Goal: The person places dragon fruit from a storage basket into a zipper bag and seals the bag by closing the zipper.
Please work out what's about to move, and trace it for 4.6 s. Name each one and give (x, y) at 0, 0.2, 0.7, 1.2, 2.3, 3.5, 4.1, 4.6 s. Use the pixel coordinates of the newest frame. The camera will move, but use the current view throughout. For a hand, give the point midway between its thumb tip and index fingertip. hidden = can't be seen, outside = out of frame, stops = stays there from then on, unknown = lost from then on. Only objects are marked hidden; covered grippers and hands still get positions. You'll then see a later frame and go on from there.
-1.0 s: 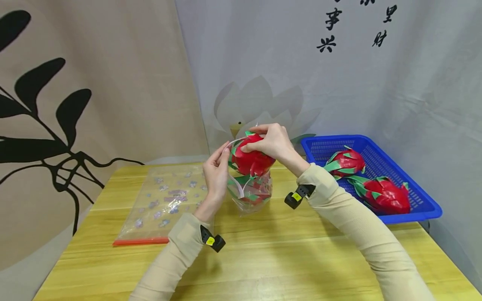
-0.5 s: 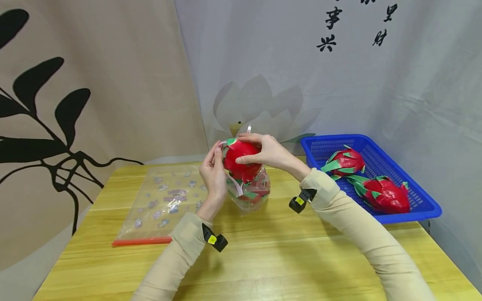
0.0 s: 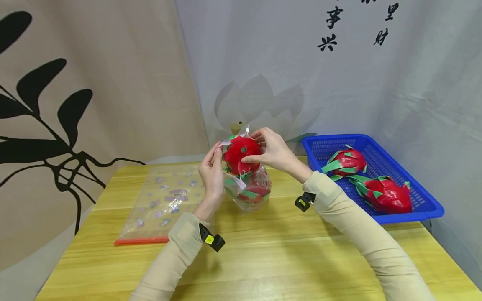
red dragon fruit: (242, 156) (242, 156) (242, 156) (244, 152) (246, 149) (243, 157) (249, 158) (257, 164)
left hand: (216, 145) (214, 146) (215, 147) (216, 145) (218, 143) (212, 139) (225, 141) (228, 142)
right hand: (242, 149) (247, 151) (248, 155) (242, 145) (243, 137) (271, 142) (273, 143) (275, 136)

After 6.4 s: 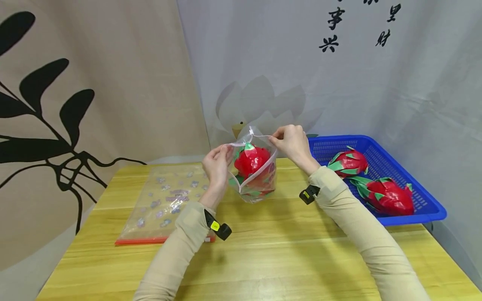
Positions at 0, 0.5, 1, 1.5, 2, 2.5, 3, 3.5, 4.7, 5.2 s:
clear bag with pink zipper: (253, 167) (255, 167) (258, 166) (261, 173) (262, 172) (268, 169) (271, 172) (275, 177) (267, 190) (269, 178)
red dragon fruit: (253, 164) (257, 164) (262, 162) (263, 165) (264, 162) (269, 164) (269, 165) (272, 166) (280, 179) (278, 166)
red dragon fruit: (256, 186) (257, 187) (260, 184) (263, 192) (265, 191) (270, 191) (276, 192) (278, 197) (257, 209) (262, 199)
left hand: (224, 145) (227, 147) (228, 138) (238, 146) (234, 158) (247, 165) (248, 173) (243, 168) (240, 163) (228, 156)
right hand: (267, 139) (261, 141) (274, 134) (282, 133) (284, 132) (283, 131) (279, 128) (288, 129) (303, 154) (307, 140)

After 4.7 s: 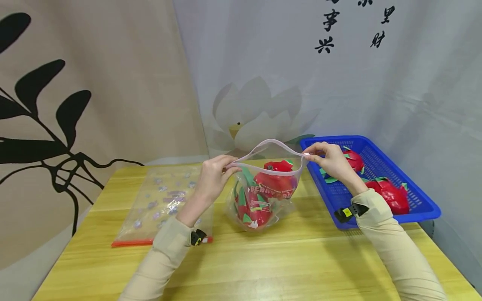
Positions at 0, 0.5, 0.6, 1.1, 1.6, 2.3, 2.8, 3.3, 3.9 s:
clear bag with pink zipper: (264, 190) (266, 179) (264, 177) (259, 185) (257, 189) (258, 189) (254, 187) (255, 187) (262, 191)
red dragon fruit: (276, 179) (274, 166) (270, 163) (265, 172) (262, 174) (260, 181) (263, 180) (266, 182) (271, 181)
red dragon fruit: (254, 209) (258, 199) (254, 196) (248, 204) (248, 209) (248, 213) (241, 207) (240, 208) (250, 209)
left hand: (236, 164) (225, 157) (222, 155) (217, 158) (209, 167) (222, 163) (212, 163) (219, 161) (215, 162)
right hand: (299, 154) (303, 140) (306, 142) (300, 152) (299, 154) (285, 153) (296, 156) (296, 159) (305, 156)

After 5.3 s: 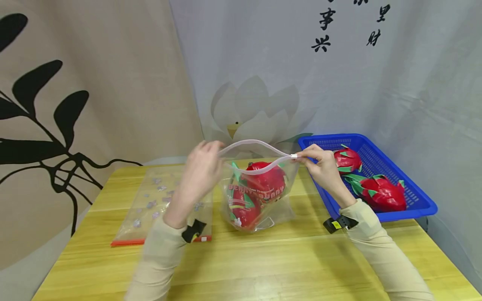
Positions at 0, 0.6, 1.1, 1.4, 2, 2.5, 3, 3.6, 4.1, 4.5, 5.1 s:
clear bag with pink zipper: (258, 189) (257, 190) (256, 190) (255, 189) (258, 189) (260, 187) (260, 182) (261, 179) stops
red dragon fruit: (265, 181) (266, 186) (264, 181) (261, 179) (263, 177) (269, 173) (268, 166) stops
red dragon fruit: (245, 210) (246, 215) (243, 213) (241, 211) (242, 208) (245, 204) (248, 198) (248, 189) (251, 184) (251, 184) (246, 185)
left hand: (225, 156) (276, 155) (260, 154) (249, 156) (223, 157) (213, 152) (218, 151) (228, 163) (234, 169) (230, 177) (179, 190)
right hand: (291, 157) (283, 155) (284, 155) (286, 154) (295, 154) (301, 153) (294, 145) (289, 148) (281, 155) (265, 168) (240, 181)

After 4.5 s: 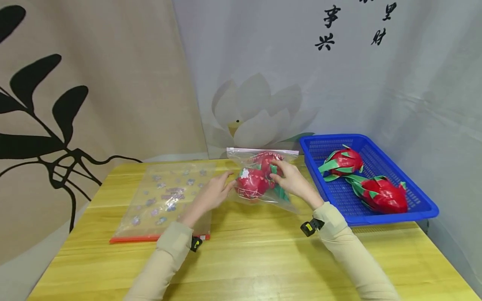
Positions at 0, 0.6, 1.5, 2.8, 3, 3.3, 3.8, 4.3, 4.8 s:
red dragon fruit: (268, 166) (272, 167) (280, 172) stops
patterned bag with orange zipper: (166, 201) (166, 201) (167, 200) (169, 191) (173, 190) (179, 190) (190, 192) (199, 193) (204, 191)
left hand: (230, 176) (178, 188) (144, 237) (146, 216) (147, 209) (144, 199) (169, 210) (188, 197) (190, 192)
right hand: (265, 167) (240, 180) (188, 235) (205, 195) (208, 187) (212, 178) (223, 161) (235, 153) (239, 147)

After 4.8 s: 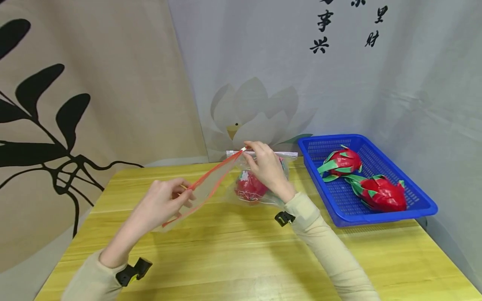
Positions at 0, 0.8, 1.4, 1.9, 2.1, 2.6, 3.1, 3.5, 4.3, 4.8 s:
patterned bag with orange zipper: (203, 192) (220, 191) (225, 184) (224, 176) (225, 178) (227, 175) (229, 176) (233, 177) (232, 183) (234, 185)
left hand: (190, 193) (211, 188) (208, 165) (197, 155) (208, 160) (209, 156) (213, 157) (219, 156) (222, 160) (224, 162)
right hand: (238, 149) (236, 173) (254, 166) (268, 162) (264, 161) (264, 157) (265, 157) (262, 161) (355, 166) (361, 188)

